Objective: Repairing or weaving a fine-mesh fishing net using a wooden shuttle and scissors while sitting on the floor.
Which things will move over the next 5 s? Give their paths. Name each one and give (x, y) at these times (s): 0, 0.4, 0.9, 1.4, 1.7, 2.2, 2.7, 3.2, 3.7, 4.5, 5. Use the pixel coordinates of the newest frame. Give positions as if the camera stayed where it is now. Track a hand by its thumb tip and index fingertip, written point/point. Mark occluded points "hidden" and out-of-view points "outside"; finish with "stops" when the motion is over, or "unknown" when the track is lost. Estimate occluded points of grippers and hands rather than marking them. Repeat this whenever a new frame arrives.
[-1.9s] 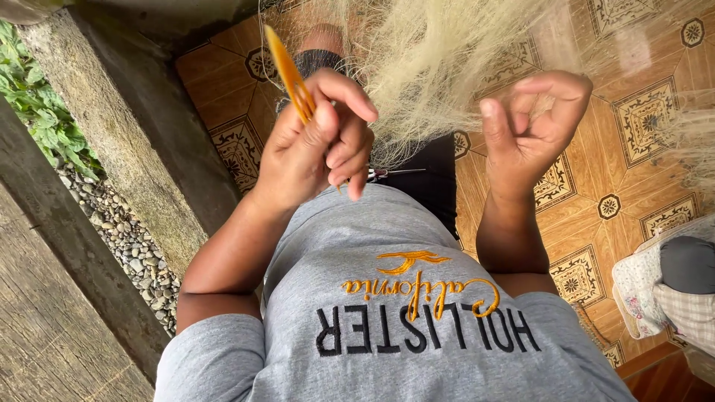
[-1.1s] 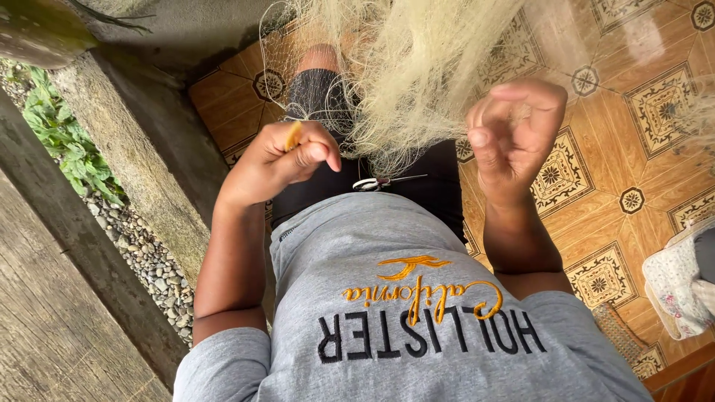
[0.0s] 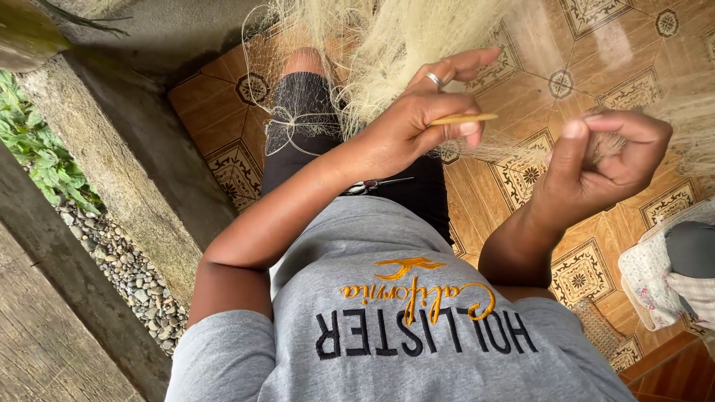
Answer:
orange netting shuttle: (449, 119) (443, 124) (316, 108) (313, 174) (375, 135) (409, 125) (363, 100) (308, 79) (328, 88) (346, 135) (489, 254)
pale fine-mesh fishing net: (419, 45) (424, 42) (419, 71) (408, 63) (410, 58) (425, 54) (446, 64) (425, 67) (420, 61) (422, 58) (401, 67)
left hand: (471, 133)/(475, 147) (468, 133)/(466, 148) (340, 85)/(356, 91) (365, 169)/(375, 191) (408, 141)/(421, 161) (436, 145)/(441, 169) (402, 103)/(412, 130) (344, 78)/(360, 106) (363, 91)/(377, 118) (388, 124)/(402, 142) (493, 211)/(500, 198)
right hand: (582, 114)/(598, 125) (588, 110)/(602, 114) (474, 98)/(491, 88) (514, 110)/(533, 102) (522, 144)/(544, 140) (556, 148)/(571, 140) (588, 71)/(571, 64) (545, 93)/(597, 85) (457, 92)/(460, 81) (456, 110)/(459, 103) (461, 121)/(467, 109)

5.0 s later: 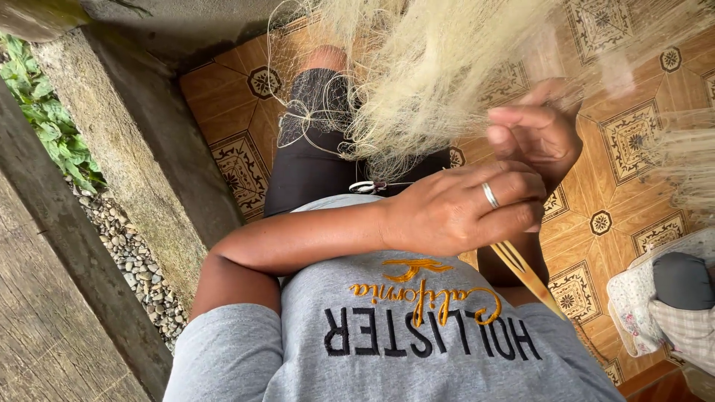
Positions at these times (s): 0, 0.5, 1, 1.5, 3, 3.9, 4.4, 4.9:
orange netting shuttle: (516, 261) (542, 279) (573, 283) (534, 270) (337, 105) (439, 138) (344, 130) (332, 86)
left hand: (524, 219)/(533, 206) (546, 232)/(558, 222) (567, 231)/(584, 223) (552, 217)/(546, 210) (359, 78)/(356, 79) (454, 139)/(458, 133) (382, 135)/(379, 135) (376, 83)/(370, 94)
right hand: (495, 127)/(504, 116) (509, 135)/(512, 110) (530, 161)/(531, 105) (551, 214)/(562, 123) (483, 122)/(484, 119) (557, 197)/(556, 187) (505, 157)/(512, 150) (490, 136)/(523, 121)

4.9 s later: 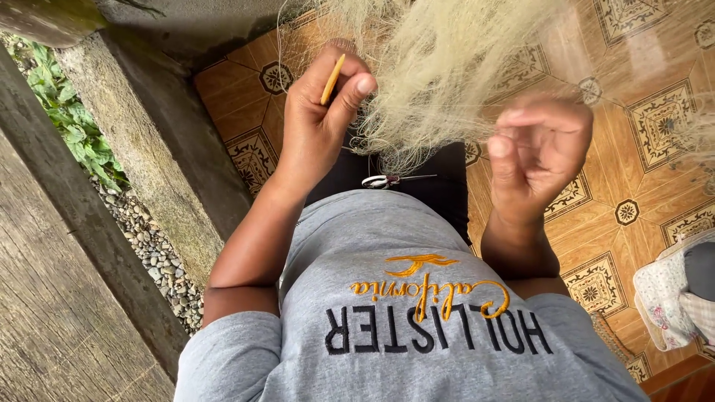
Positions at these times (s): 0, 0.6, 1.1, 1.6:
orange netting shuttle: (331, 83) (353, 86) (357, 57) (380, 49)
pale fine-mesh fishing net: (447, 67) (445, 63) (450, 56) (474, 48)
left hand: (374, 79)/(369, 90) (386, 73)/(383, 81) (391, 58)/(397, 69) (408, 53)/(423, 40)
right hand: (493, 129)/(526, 112) (485, 96)/(487, 77) (480, 101)/(488, 89) (492, 116)/(501, 109)

